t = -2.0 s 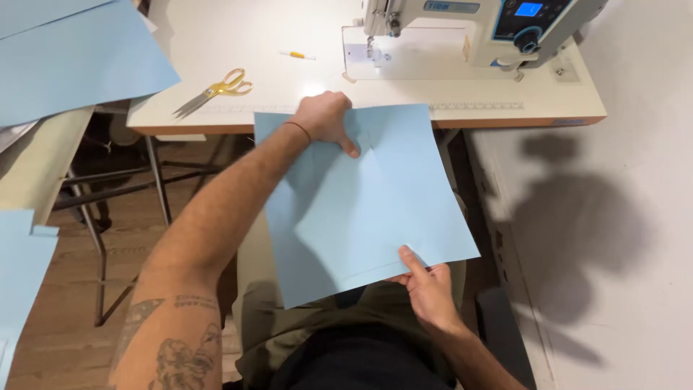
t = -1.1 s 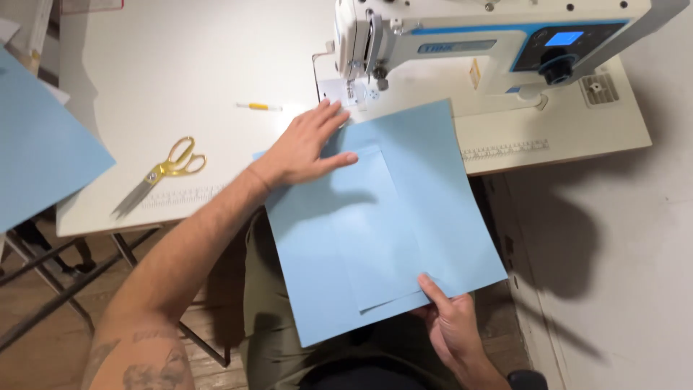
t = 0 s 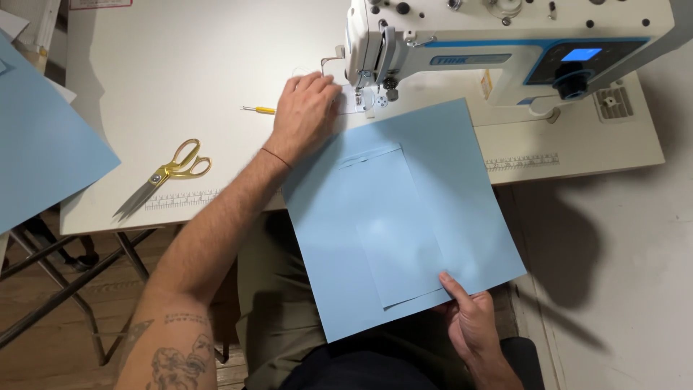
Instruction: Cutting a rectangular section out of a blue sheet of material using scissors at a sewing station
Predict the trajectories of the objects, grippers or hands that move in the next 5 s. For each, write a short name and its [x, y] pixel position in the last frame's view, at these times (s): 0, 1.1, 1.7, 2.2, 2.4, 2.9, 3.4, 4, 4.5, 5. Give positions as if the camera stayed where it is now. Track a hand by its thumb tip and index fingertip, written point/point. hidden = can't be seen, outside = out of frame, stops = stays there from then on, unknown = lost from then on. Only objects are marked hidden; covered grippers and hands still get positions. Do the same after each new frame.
light blue sheet with rectangular pocket panel: [396, 219] [404, 214] [397, 216] [386, 208] [378, 203] [364, 194] [356, 191] [346, 169] [346, 157] [345, 168]
left hand: [341, 97]/[338, 80] [345, 90]/[344, 96] [340, 97]/[338, 88] [355, 133]/[352, 102] [364, 191]/[369, 153] [350, 178]/[357, 142] [343, 175]/[352, 140] [339, 181]/[348, 145] [338, 168]/[346, 131] [337, 175]/[345, 139]
right hand: [441, 274]/[441, 264] [447, 274]/[445, 271] [438, 275]/[437, 284] [423, 273]/[426, 260] [411, 270]/[417, 252] [411, 260]/[415, 288] [413, 260]/[417, 289] [472, 198]/[481, 180] [365, 155]/[363, 122] [368, 163]/[362, 128]

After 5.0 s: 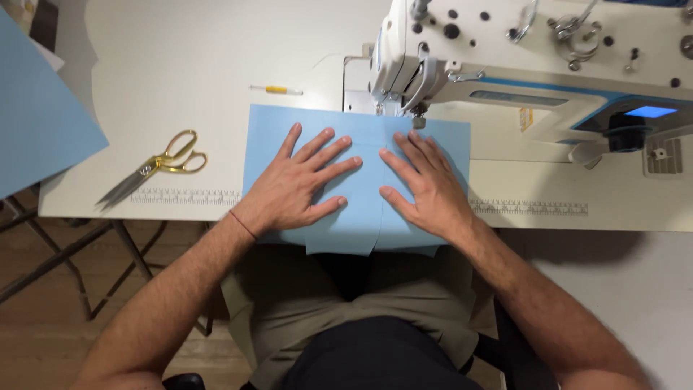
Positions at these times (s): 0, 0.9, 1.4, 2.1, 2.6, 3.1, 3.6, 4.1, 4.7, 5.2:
light blue sheet with rectangular pocket panel: [355, 193] [352, 178] [354, 171] [353, 166] [354, 169] [353, 171] [351, 170] [355, 170] stops
left hand: [345, 200]/[360, 160] [345, 168]/[357, 129] [344, 164]/[357, 123] [344, 160]/[357, 119] [344, 160]/[357, 120] [343, 163]/[355, 124] [345, 177]/[356, 123] [348, 179]/[358, 125] [356, 186]/[366, 130] [375, 223]/[385, 154]
right hand: [380, 190]/[380, 151] [386, 153]/[389, 118] [389, 148]/[393, 111] [389, 143]/[394, 107] [388, 145]/[393, 107] [388, 148]/[392, 111] [402, 140]/[404, 121] [387, 261]/[414, 285] [394, 262]/[377, 267] [395, 261]/[384, 264]

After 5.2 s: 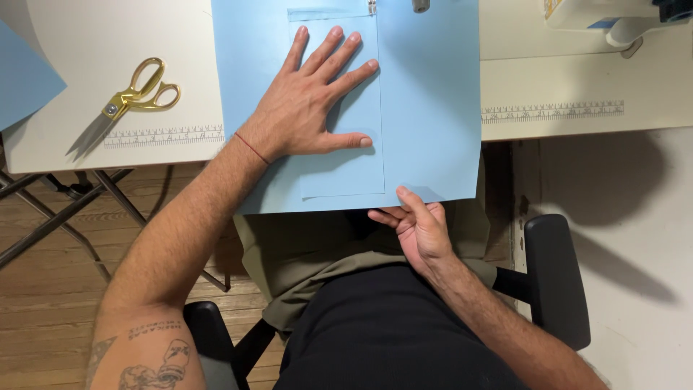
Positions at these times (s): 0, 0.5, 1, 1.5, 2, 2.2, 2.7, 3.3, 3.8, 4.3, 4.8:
left hand: [371, 146]/[376, 62] [371, 147]/[366, 50] [370, 154]/[366, 49] [369, 152]/[364, 47] [369, 153]/[364, 49] [368, 154]/[365, 48] [368, 149]/[363, 52] [325, 83]/[314, 21] [323, 101]/[309, 30] stops
right hand: [398, 190]/[387, 195] [401, 193]/[409, 215] [400, 193]/[400, 210] [385, 201]/[374, 210] [396, 196]/[388, 209] [396, 196]/[387, 211] [395, 203]/[379, 210] [500, 65]/[506, 61] [488, 68]/[495, 57] [406, 85]/[409, 43] [402, 82]/[408, 38]

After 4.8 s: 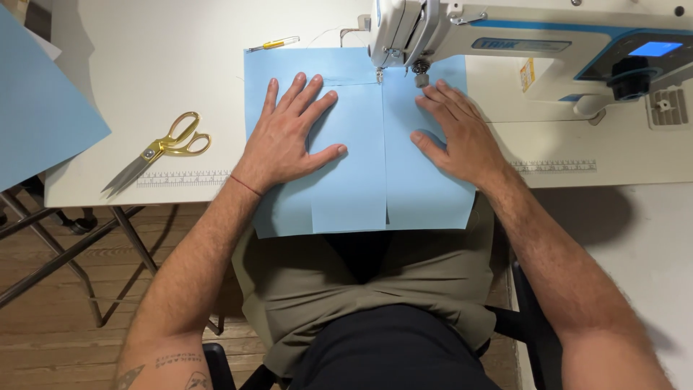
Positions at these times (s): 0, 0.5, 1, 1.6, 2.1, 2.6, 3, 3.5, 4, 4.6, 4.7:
left hand: [346, 150]/[335, 95] [346, 142]/[335, 86] [351, 164]/[334, 84] [350, 164]/[334, 86] [351, 165]/[335, 86] [351, 164]/[333, 85] [352, 164]/[333, 86] [352, 165]/[332, 85] [351, 164]/[334, 82] [355, 172]/[337, 94] [355, 171]/[337, 94]

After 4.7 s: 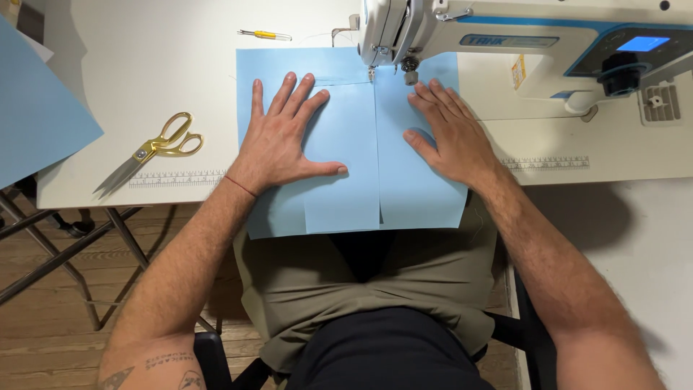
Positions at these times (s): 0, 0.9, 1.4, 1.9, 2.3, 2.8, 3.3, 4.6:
right hand: [405, 135]/[411, 99] [428, 125]/[430, 95] [536, 132]/[550, 112] [438, 116]/[449, 119] [415, 80]/[426, 87] [543, 126]/[566, 101] [540, 133]/[571, 102] [548, 138]/[554, 111]

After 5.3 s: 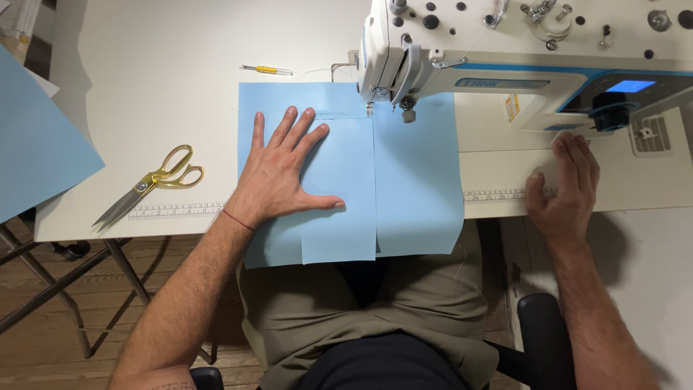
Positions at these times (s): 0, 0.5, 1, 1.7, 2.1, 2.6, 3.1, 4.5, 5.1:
light blue sheet with rectangular pocket panel: [349, 177] [348, 176] [348, 171] [348, 166] [347, 164] [348, 163] [349, 162] [347, 149] [347, 143]
left hand: [341, 207]/[325, 126] [342, 203]/[326, 126] [340, 203]/[326, 121] [342, 201]/[325, 117] [342, 200]/[325, 115] [342, 197]/[324, 112] [347, 190]/[327, 109] [341, 180]/[323, 96] [340, 174]/[323, 90]
right hand: [543, 173]/[556, 144] [431, 217]/[433, 172] [421, 226]/[424, 176] [422, 218]/[425, 171] [421, 217]/[425, 169] [419, 218]/[425, 166] [415, 216]/[425, 163] [421, 206]/[434, 154] [422, 199]/[438, 148]

